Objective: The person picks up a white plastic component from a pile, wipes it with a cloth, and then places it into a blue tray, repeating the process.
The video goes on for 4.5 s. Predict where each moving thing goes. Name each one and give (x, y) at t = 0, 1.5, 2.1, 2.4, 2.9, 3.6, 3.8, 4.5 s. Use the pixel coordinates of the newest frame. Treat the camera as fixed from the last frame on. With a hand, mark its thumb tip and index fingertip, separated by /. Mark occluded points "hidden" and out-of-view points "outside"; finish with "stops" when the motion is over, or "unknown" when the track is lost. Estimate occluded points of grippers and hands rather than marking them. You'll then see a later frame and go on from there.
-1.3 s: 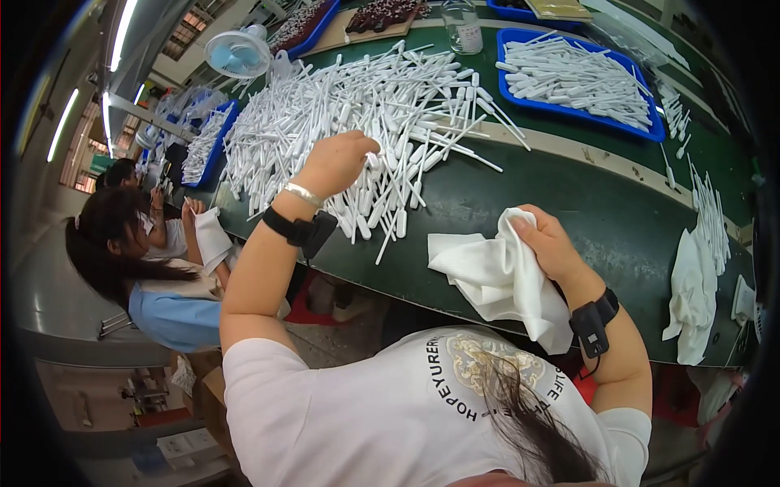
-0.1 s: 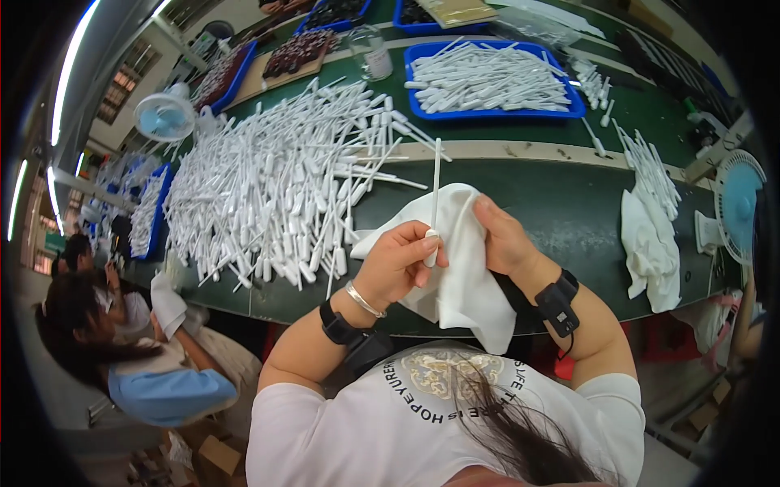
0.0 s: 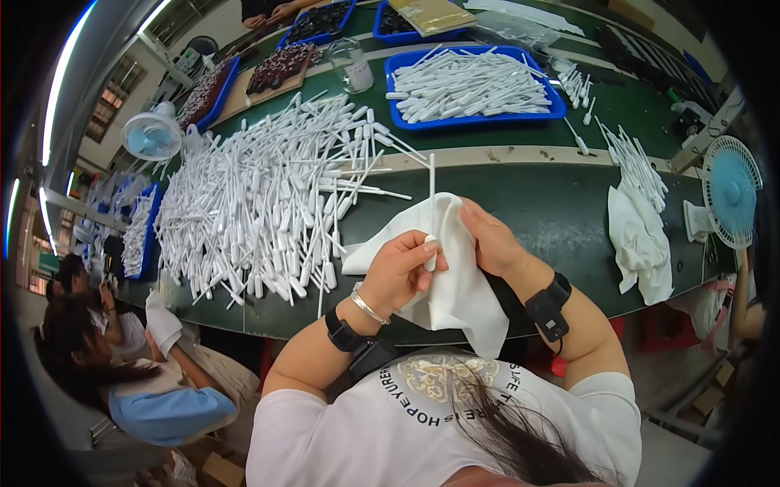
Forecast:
white wiping cloth: (453, 278) (459, 243) (463, 247) (458, 257) (445, 279) (441, 305) (446, 306) (447, 301)
white long-stemmed plastic component: (431, 214) (432, 274) (429, 241) (423, 206) (444, 189) (399, 238) (394, 242) (379, 244)
left hand: (427, 243)/(432, 246) (429, 262)/(446, 277) (416, 250)/(422, 238) (383, 230)/(394, 230) (416, 244)/(417, 244) (403, 238)/(410, 241) (398, 239)/(407, 246) (394, 239)/(395, 238)
right hand: (464, 207)/(446, 205) (471, 225)/(459, 209) (487, 194)/(477, 189) (475, 208)/(459, 202) (449, 238)/(438, 225) (429, 260)/(419, 259) (430, 264)/(423, 263) (432, 252)/(420, 248)

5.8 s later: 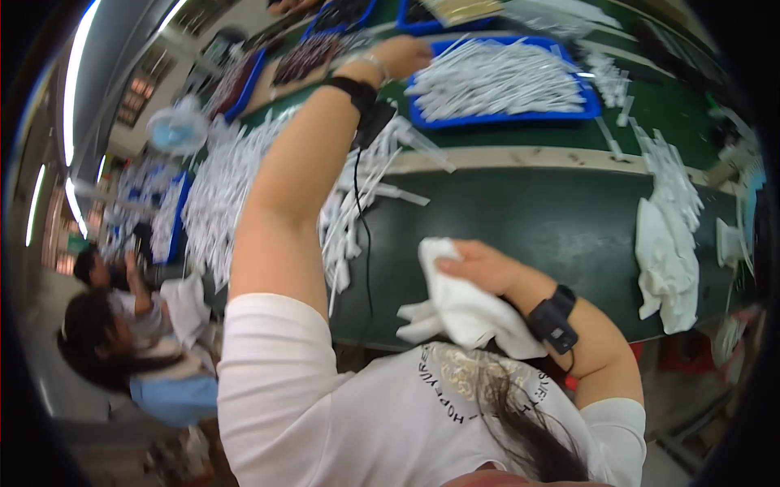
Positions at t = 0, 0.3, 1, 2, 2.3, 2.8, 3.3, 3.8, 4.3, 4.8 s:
white wiping cloth: (466, 307) (460, 305) (466, 305) (448, 295) (449, 311) (441, 312) (461, 281) (481, 296) (444, 308) (451, 307)
white long-stemmed plastic component: hidden hidden (337, 281) (406, 244) (452, 234) (453, 234) (443, 255) (432, 277) (450, 224) (409, 240)
left hand: (427, 65)/(426, 63) (331, 214)/(332, 210) (343, 265)/(337, 271) (410, 279)/(417, 276) (438, 282)/(443, 273) (433, 286)/(448, 281) (435, 298)/(443, 289) (408, 310)/(420, 312) (431, 258)/(436, 257) (404, 228)/(416, 237)
right hand: (438, 265)/(428, 266) (443, 261)/(433, 262) (449, 256)/(438, 259) (457, 245)/(434, 247) (439, 276)/(432, 267) (439, 271)/(433, 265) (479, 224)/(473, 222) (491, 232)/(471, 235) (445, 267)/(436, 260) (448, 260)/(436, 262)

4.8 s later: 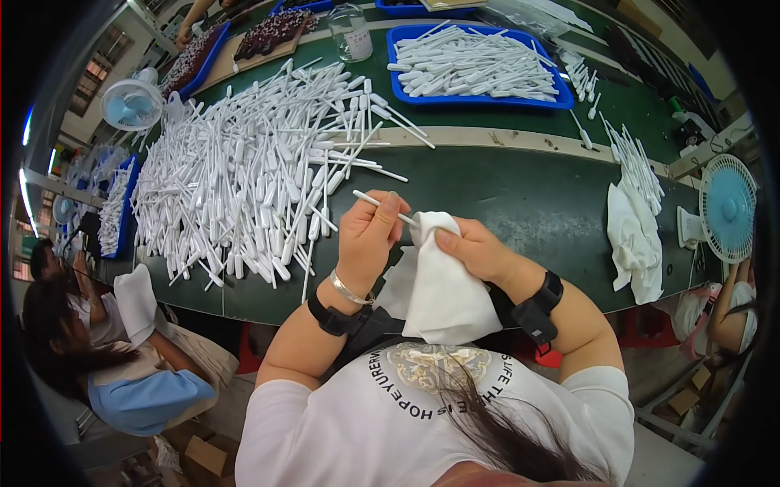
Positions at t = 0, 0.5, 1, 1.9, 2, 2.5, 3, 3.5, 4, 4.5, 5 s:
white long-stemmed plastic component: (396, 213) (394, 213) (381, 202) (400, 198) (392, 202) (430, 30) (431, 37) hidden hidden hidden hidden
white long-stemmed plastic component: hidden hidden hidden hidden hidden hidden hidden hidden (327, 194) (327, 199) (342, 215)
left hand: (393, 199)/(404, 210) (396, 203)/(405, 213) (374, 187)/(385, 202) (420, 215)/(423, 224) (416, 214)/(421, 226) (435, 49)/(420, 56) (428, 45)/(409, 41) (304, 229)/(305, 228) (308, 236)/(318, 232) (314, 231)/(321, 222) (328, 241)/(331, 236)
right hand: (438, 233)/(421, 237) (439, 229)/(424, 231) (437, 229)/(425, 228) (431, 237)/(420, 237) (429, 245)/(419, 240) (419, 239)/(412, 236) (421, 245)/(412, 243) (433, 233)/(424, 234) (435, 231)/(427, 233) unknown

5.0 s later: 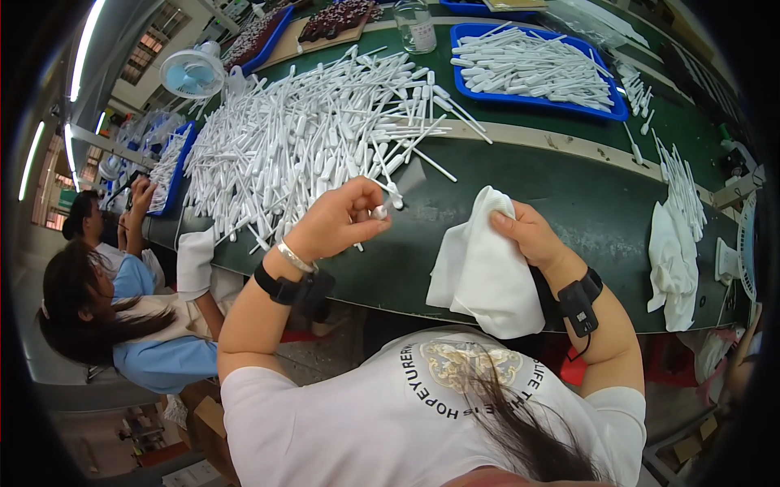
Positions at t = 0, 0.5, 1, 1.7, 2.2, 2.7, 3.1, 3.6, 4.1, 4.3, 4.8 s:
white wiping cloth: (487, 268) (493, 256) (485, 258) (514, 243) (508, 237) (509, 222) (475, 260) (475, 275) (471, 283) (471, 275) (473, 290)
white long-stemmed plastic component: (395, 195) (475, 176) (497, 175) hidden hidden (483, 189) (510, 195) (433, 209) (439, 213) (423, 199) (451, 217)
left hand: (378, 218)/(382, 215) (472, 219)/(478, 221) (480, 232)/(484, 227) (482, 253)/(490, 249) (479, 249)/(498, 250) (455, 216)/(467, 210) (475, 220)/(480, 214) (425, 192)/(434, 202) (454, 212)/(454, 221) (422, 186)/(429, 198) (463, 225)/(464, 225)
right hand: (495, 213)/(479, 214) (513, 203)/(488, 202) (492, 212)/(472, 213) (519, 189)/(509, 193) (537, 183)/(524, 178) (544, 171)/(525, 168) (488, 219)/(479, 210) (474, 242)/(465, 239) (466, 248)/(467, 237) (474, 239)/(472, 231) (466, 252)/(466, 239)

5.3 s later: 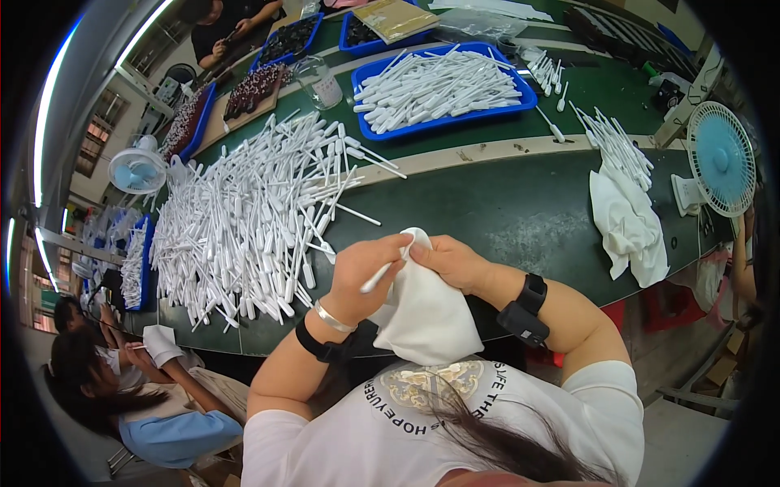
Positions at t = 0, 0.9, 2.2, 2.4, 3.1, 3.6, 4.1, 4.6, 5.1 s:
white wiping cloth: (424, 304) (425, 287) (430, 294) (425, 281) (428, 291) (425, 298) (421, 297) (438, 255) (411, 290)
white long-stemmed plastic component: (385, 267) (400, 59) hidden hidden hidden hidden hidden hidden hidden
white long-stemmed plastic component: hidden hidden (316, 235) (380, 222) (420, 214) (432, 219) (440, 216) (403, 255) (385, 213)
left hand: (401, 256)/(400, 247) (394, 71)/(390, 70) (328, 241)/(326, 251) (387, 251)/(387, 250) (416, 274)/(422, 264) (423, 281)/(428, 269) (409, 273)/(431, 273) (398, 268)/(406, 256) (409, 261)/(416, 250)
right hand: (411, 253)/(397, 263) (409, 264)/(399, 267) (417, 244)/(406, 247) (424, 231)/(408, 230) (414, 258)/(410, 236) (413, 260)/(412, 248) (418, 260)/(409, 256) (466, 196)/(451, 198) (407, 258)/(398, 250)

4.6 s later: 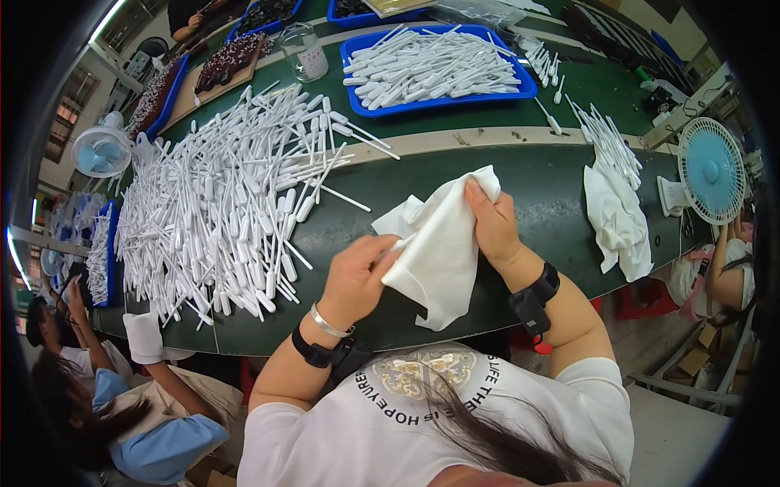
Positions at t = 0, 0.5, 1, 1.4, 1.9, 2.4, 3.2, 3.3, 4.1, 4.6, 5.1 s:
white wiping cloth: (439, 246) (411, 283) (416, 303) (414, 282) (416, 295) (414, 297) (419, 286) (418, 302) (423, 280) (411, 278) (424, 283)
white long-stemmed plastic component: (400, 245) (381, 198) (367, 240) (343, 231) (361, 238) (368, 246) (366, 256) (441, 274) (385, 25) hidden hidden
left hand: (395, 259)/(402, 245) (407, 251)/(414, 239) (358, 231)/(368, 233) (333, 218)/(347, 225) (357, 231)/(366, 234) (370, 243)/(377, 243) (377, 250)/(381, 237) (400, 255)/(404, 242) (369, 38)/(364, 41) (346, 49)/(342, 49) (284, 184)/(281, 184)
right hand: (472, 184)/(453, 186) (408, 249)/(394, 239) (407, 264)/(401, 244) (418, 244)/(404, 247) (410, 261)/(402, 253) (408, 262)/(397, 262) (413, 235)/(399, 243) (409, 240)/(395, 248) (406, 238)/(392, 245) (400, 246)/(388, 251) (409, 237)/(396, 239)

